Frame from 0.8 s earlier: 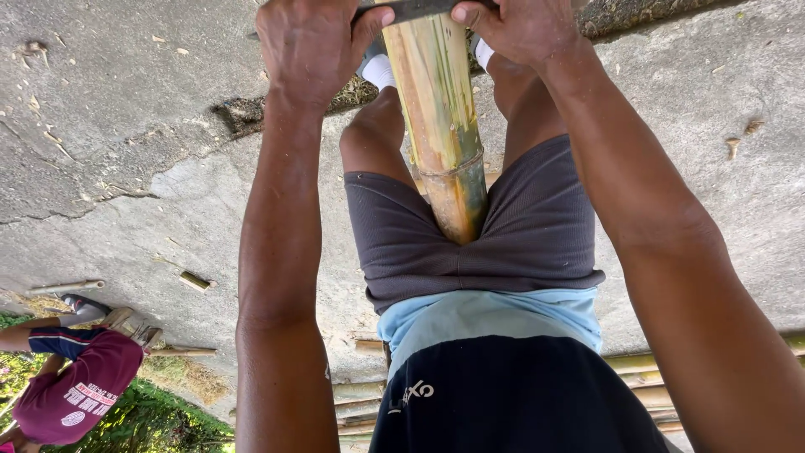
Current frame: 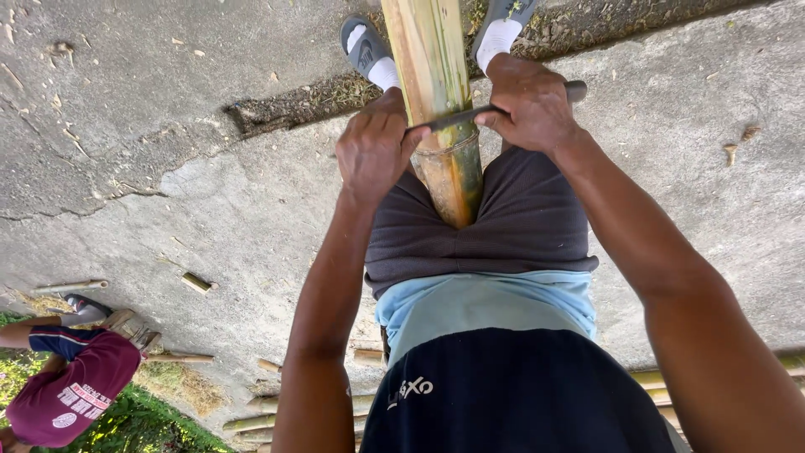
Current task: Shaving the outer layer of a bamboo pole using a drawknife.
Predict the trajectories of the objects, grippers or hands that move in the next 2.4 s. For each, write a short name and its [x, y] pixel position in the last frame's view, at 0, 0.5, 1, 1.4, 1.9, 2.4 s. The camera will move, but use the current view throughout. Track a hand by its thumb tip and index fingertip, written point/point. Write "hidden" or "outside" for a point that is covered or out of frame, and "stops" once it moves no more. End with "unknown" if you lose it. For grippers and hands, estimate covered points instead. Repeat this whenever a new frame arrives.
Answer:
dark metal drawknife: [458, 118] outside [426, 10] [446, 71] [436, 23] [433, 20]
left hand: [428, 128]/[392, 138] [396, 10]/[352, 22] [402, 25]/[356, 25] [419, 90]/[378, 95] [409, 44]/[367, 50] [410, 39]/[368, 42]
right hand: [476, 116]/[513, 113] [468, 4]/outside [469, 17]/[479, 3] [468, 79]/[500, 76] [470, 35]/[492, 28] [474, 28]/[483, 14]

